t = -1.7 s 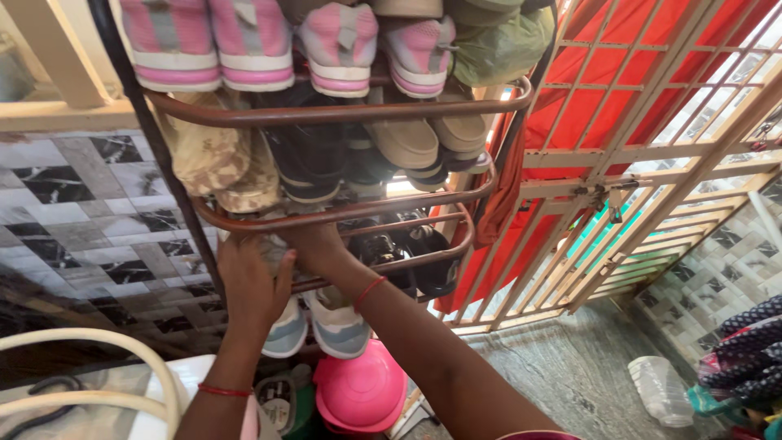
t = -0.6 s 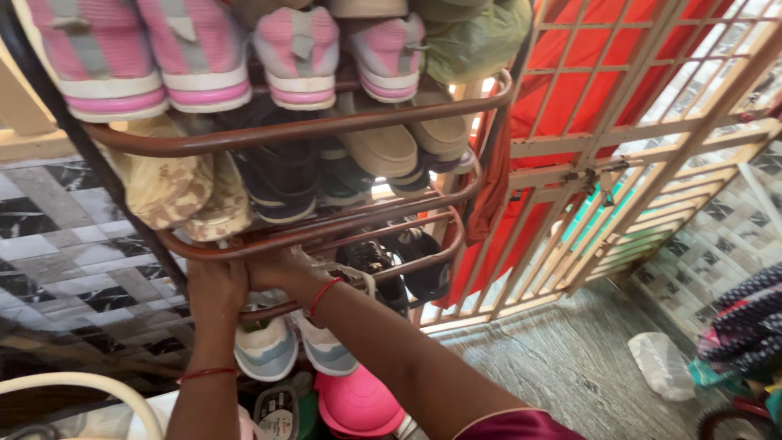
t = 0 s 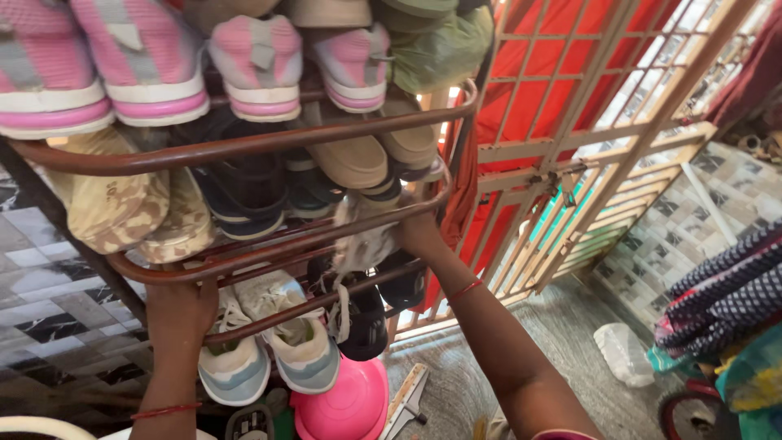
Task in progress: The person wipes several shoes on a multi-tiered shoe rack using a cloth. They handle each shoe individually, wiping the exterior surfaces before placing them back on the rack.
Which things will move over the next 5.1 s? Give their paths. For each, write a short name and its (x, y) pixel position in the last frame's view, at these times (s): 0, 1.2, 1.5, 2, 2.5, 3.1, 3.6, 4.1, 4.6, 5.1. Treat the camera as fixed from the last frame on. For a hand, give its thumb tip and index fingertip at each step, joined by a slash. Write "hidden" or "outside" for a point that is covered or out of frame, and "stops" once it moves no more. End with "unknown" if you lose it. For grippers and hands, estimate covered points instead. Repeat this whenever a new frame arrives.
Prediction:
off-white wiping cloth: (367, 232) (336, 251) (385, 233) (254, 268) (227, 302) (281, 286) (399, 225) (401, 236) (440, 321) (446, 215)
left hand: (214, 268)/(189, 259) (224, 264)/(185, 261) (228, 271)/(186, 258) (200, 261)/(126, 245) (193, 256)/(104, 242) (239, 270)/(210, 260) (250, 276)/(223, 257) (253, 281)/(210, 261) (249, 282)/(210, 265) (252, 288)/(217, 271)
right hand: (390, 223)/(392, 194) (334, 223)/(335, 200) (380, 207)/(386, 187) (241, 251)/(242, 230) (194, 285)/(191, 265) (326, 268)/(303, 263) (391, 189)/(391, 173) (402, 230)/(406, 225) (469, 296)/(463, 276) (449, 203)/(463, 184)

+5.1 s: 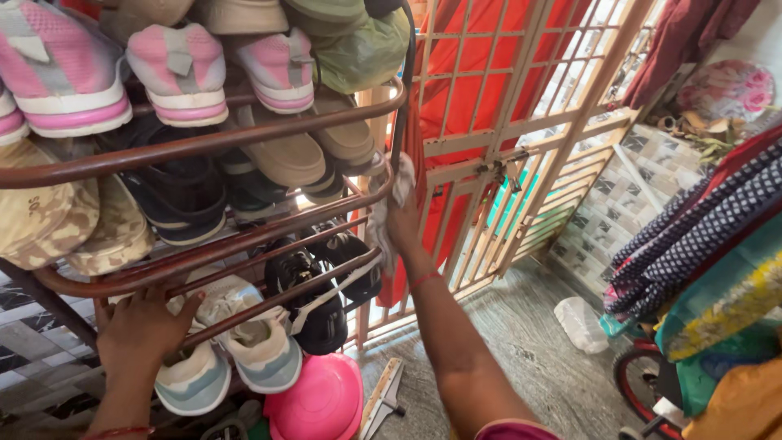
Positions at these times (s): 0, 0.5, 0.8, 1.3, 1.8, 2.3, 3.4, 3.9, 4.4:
off-white wiping cloth: (391, 208) (397, 225) (391, 221) (307, 286) (116, 349) (85, 337) (301, 239) (318, 244) (194, 257)
left hand: (198, 297)/(160, 284) (179, 297)/(167, 299) (178, 301)/(166, 299) (151, 317)/(151, 320) outside/(19, 326) (9, 342)/(45, 302) (67, 298)/(96, 296) (77, 300)/(91, 305) (111, 307)/(86, 293)
right hand: (393, 195)/(404, 177) (394, 219)/(396, 200) (383, 224)/(387, 203) (283, 334)/(263, 298) (87, 319)/(82, 280) (54, 343)/(41, 253) (292, 210)/(290, 193) (278, 239)/(279, 234) (139, 281)/(106, 265)

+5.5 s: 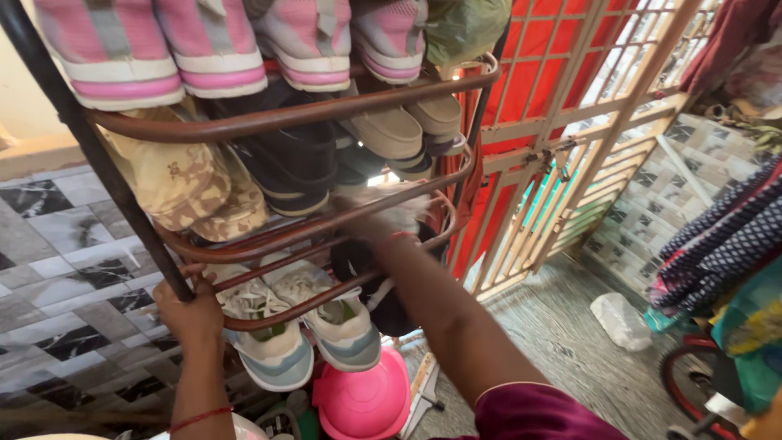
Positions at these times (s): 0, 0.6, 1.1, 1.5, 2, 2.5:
off-white wiping cloth: (397, 214) (299, 267) (408, 209) (295, 269) (281, 275) (416, 230)
left hand: (203, 280)/(198, 269) (207, 281)/(188, 260) (207, 281)/(191, 267) (193, 271)/(193, 267) (196, 267)/(193, 262) (207, 265)/(202, 260)
right hand: (376, 211)/(370, 191) (235, 258)/(223, 241) (405, 189)/(411, 190) (303, 284)/(295, 250) (248, 267)/(241, 256) (437, 214)/(431, 204)

